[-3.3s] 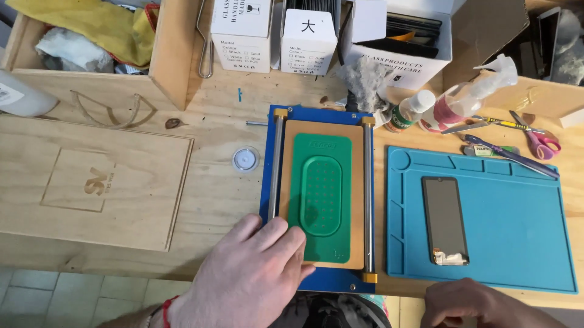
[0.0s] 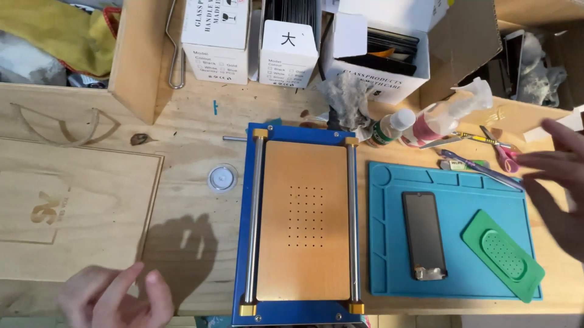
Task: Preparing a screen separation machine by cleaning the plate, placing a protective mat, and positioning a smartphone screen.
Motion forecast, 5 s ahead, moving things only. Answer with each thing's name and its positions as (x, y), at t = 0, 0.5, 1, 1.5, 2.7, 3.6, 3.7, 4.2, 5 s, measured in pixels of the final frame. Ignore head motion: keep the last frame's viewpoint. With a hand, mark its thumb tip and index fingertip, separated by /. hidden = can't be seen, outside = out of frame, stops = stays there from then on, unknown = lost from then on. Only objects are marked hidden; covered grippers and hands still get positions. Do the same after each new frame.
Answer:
crumpled grey cleaning cloth: (348, 100) (370, 95) (330, 327) hidden (368, 148) (219, 166) (236, 142) (292, 129) (360, 112)
left hand: (146, 265)/(135, 265) (145, 247)/(137, 245) (146, 238)/(138, 238) (152, 233)/(144, 236) (164, 226)/(158, 224) (155, 232)/(148, 230) (151, 236)/(143, 234) (131, 248)/(120, 248) (143, 232)/(127, 236)
right hand: (501, 163)/(486, 156) (378, 98)/(381, 72) (370, 325)/(362, 317) outside (368, 173)/(372, 138) (245, 162)/(230, 169) (241, 198)/(250, 205) (550, 322)/(520, 313) (372, 86)/(392, 76)

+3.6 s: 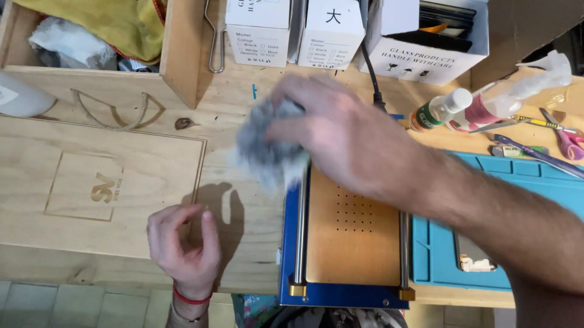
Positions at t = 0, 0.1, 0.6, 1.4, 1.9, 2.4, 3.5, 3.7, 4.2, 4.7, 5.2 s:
green perforated rubber mat: (562, 242) (562, 242) (562, 242) (562, 242) (555, 245) outside (366, 202) (366, 202) (366, 202) (350, 192) (378, 209)
crumpled grey cleaning cloth: (270, 144) (283, 121) (336, 109) (406, 92) stops
left hand: (202, 210)/(196, 208) (199, 213)/(191, 212) (181, 225)/(171, 224) (189, 211)/(175, 213) (192, 205)/(182, 207) (201, 209)/(193, 212) (205, 215)/(195, 217) (246, 238)/(235, 227) (367, 247)/(363, 181) (370, 286)/(365, 228) (361, 272)/(370, 250)
right hand: (296, 140)/(281, 148) (287, 177)/(297, 185) outside (427, 59)/(451, 48) (554, 258)/(577, 234) (574, 261)/(570, 244) (501, 290)/(511, 312) (487, 249)/(478, 233) (410, 252)/(393, 207) (401, 250)/(392, 202) (400, 232)/(385, 168)

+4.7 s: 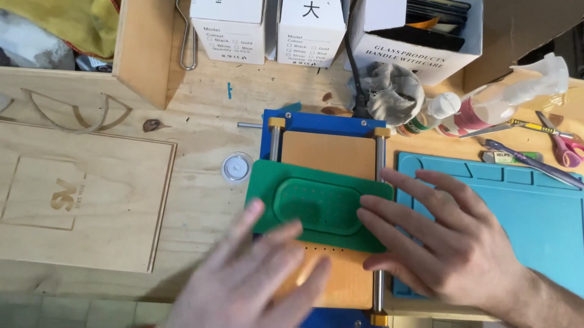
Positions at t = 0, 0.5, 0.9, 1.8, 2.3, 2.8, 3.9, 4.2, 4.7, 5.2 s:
green perforated rubber mat: (319, 206) (348, 225) (331, 226) (326, 225) (328, 219) (329, 220) (328, 217) (326, 214) stops
left hand: (323, 321)/(325, 252) (321, 300)/(331, 275) (317, 303)/(305, 245) (322, 283)/(327, 187) (323, 266)/(326, 181) (320, 265)/(326, 183) (322, 273)/(325, 185) (325, 275)/(328, 185) (328, 287)/(325, 186) (329, 286)/(323, 180)
right hand: (365, 276)/(359, 221) (366, 256)/(354, 184) (341, 279)/(328, 199) (344, 287)/(339, 192) (348, 275)/(343, 188) (351, 274)/(347, 190) (351, 277)/(350, 195) (356, 280)/(354, 194) (351, 286)/(351, 193) (354, 286)/(354, 193)

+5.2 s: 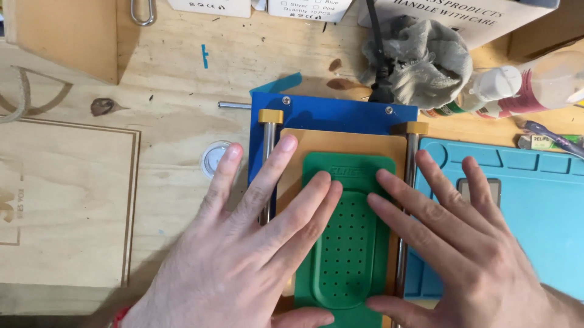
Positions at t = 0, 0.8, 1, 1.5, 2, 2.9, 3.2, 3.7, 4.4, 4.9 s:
green perforated rubber mat: (345, 246) (328, 271) stops
black smartphone screen: (488, 198) (475, 227) (470, 225) outside (368, 263) (352, 254) (349, 255) (347, 254) (343, 258) (344, 258)
left hand: (341, 319)/(336, 186) outside/(325, 204) (297, 312)/(280, 193) outside/(373, 285) (331, 326)/outside outside outside outside outside outside
right hand: (370, 313)/(375, 199) (448, 246)/(506, 230) (443, 241)/(502, 231) (546, 295)/(565, 232) (440, 185)/(426, 150) (370, 140)/(380, 152) (365, 146)/(379, 158) (359, 157)/(369, 151) (366, 149)/(362, 138) (367, 151)/(367, 141)

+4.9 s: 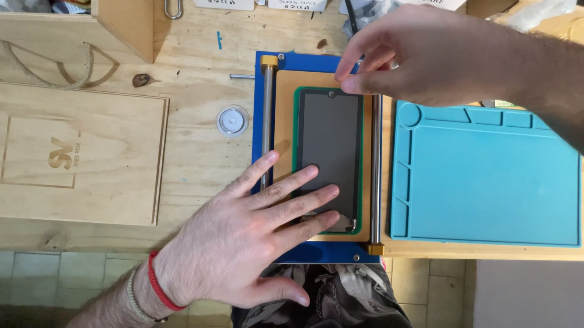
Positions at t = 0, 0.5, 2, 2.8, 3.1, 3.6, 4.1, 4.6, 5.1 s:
left hand: (314, 304)/(338, 215) (311, 299)/(337, 214) (331, 201)/(334, 135) (329, 199)/(337, 133) (340, 196)/(342, 134) (339, 199)/(325, 140) (337, 206)/(335, 136) (332, 206)/(341, 131) (321, 178)/(341, 135)
right hand: (341, 83)/(344, 84) (392, 82)/(378, 81) (390, 174)/(375, 160) (388, 185)/(378, 165) (344, 300)/(332, 275) (275, 260)/(280, 260) (372, 298)/(352, 207) (340, 203)/(345, 109) (328, 247)/(338, 178)

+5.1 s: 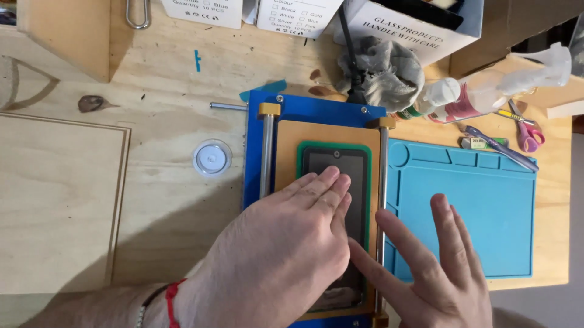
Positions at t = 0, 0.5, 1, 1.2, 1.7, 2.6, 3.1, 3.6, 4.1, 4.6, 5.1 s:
left hand: (327, 240)/(349, 190) (340, 226)/(353, 189) (343, 234)/(343, 202) (343, 215)/(336, 193) (339, 213)/(334, 196) (338, 217)/(333, 195) (336, 214)/(330, 194) (332, 222)/(329, 200) (328, 240)/(333, 212) (330, 207)/(331, 226) (314, 186)/(319, 214)
right hand: (339, 327)/(345, 240) (353, 276)/(344, 235) (369, 327)/(353, 219) (379, 291)/(358, 188) (390, 271)/(331, 169) (402, 262)/(342, 170) (405, 252)/(347, 167) (405, 263)/(341, 165) (387, 264)/(318, 167) outside/(345, 262) outside/(314, 248)

